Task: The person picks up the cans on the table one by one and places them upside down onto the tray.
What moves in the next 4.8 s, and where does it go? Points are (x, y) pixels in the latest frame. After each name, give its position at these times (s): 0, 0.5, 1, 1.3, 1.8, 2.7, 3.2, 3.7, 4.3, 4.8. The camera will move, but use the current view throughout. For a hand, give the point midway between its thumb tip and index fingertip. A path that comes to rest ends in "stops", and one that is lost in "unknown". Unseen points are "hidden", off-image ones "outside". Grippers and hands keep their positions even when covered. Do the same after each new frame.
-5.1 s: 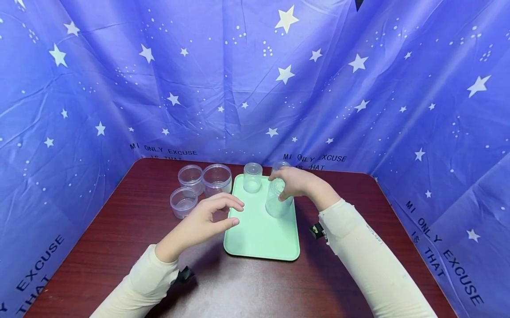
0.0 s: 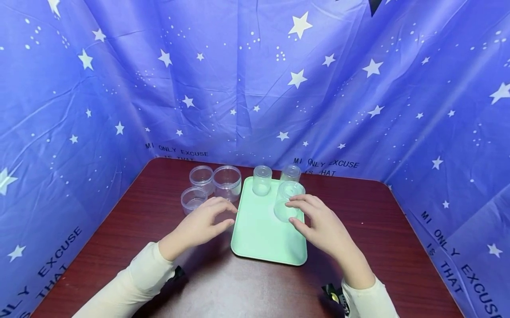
left hand: (240, 219) (231, 209) (220, 204) (216, 201) (213, 200) (214, 202) (213, 205) stops

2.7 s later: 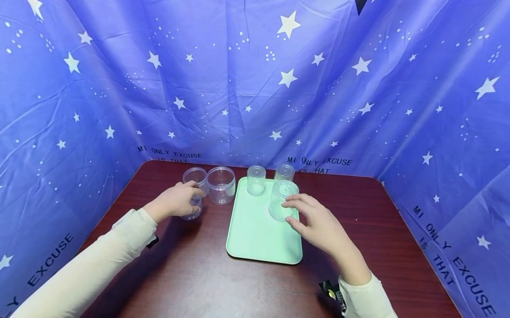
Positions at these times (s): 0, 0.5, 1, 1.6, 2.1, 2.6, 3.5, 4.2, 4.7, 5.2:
clear plastic can: (189, 205) (189, 205) (189, 205) (189, 205) (188, 205) (186, 206) (194, 201) (203, 198) (208, 198) (217, 195)
left hand: (208, 204) (207, 206) (205, 207) (205, 208) (205, 208) (202, 208) (207, 202) (214, 198) (219, 196) (225, 193)

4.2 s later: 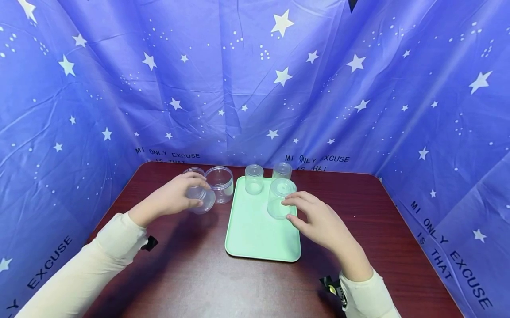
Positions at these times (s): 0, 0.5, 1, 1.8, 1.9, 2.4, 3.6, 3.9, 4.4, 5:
clear plastic can: (200, 198) (205, 197) (213, 194) (222, 194) (223, 194) (232, 198) (246, 207) (246, 210) stops
left hand: (211, 197) (216, 195) (222, 192) (228, 194) (229, 194) (236, 200) (246, 210) (246, 212) stops

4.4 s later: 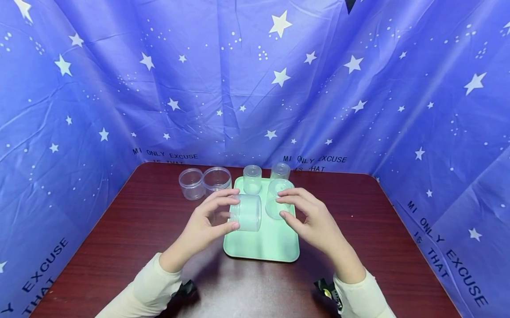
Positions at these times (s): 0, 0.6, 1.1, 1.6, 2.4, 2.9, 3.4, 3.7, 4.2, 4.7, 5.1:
right hand: (286, 209) (280, 210) (274, 215) (269, 219) stops

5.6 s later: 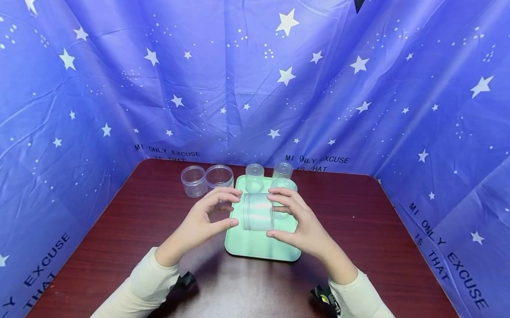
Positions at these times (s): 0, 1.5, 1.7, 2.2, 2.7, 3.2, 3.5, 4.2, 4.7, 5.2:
clear plastic can: (257, 212) (263, 174) (262, 172) (257, 173) (255, 178) (253, 182) (252, 185) (251, 193) (249, 197) (249, 198)
left hand: (245, 213) (246, 219) (247, 219) (247, 219) (249, 222) stops
right hand: (276, 218) (276, 173) (273, 170) (264, 171) (257, 175) (257, 180) (256, 183) (254, 190) (252, 195) (252, 197)

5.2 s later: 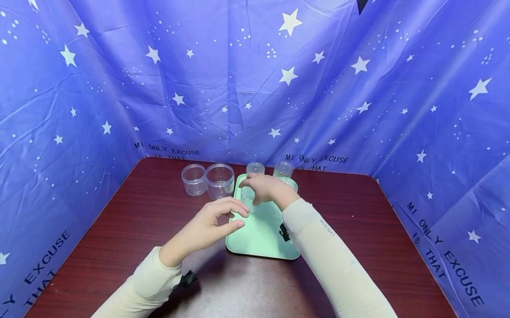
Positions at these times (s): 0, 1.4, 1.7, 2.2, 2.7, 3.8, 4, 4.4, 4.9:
right hand: (253, 196) (253, 200) (253, 199) (251, 194) (251, 185) (257, 189) (259, 192) (265, 196) (275, 199)

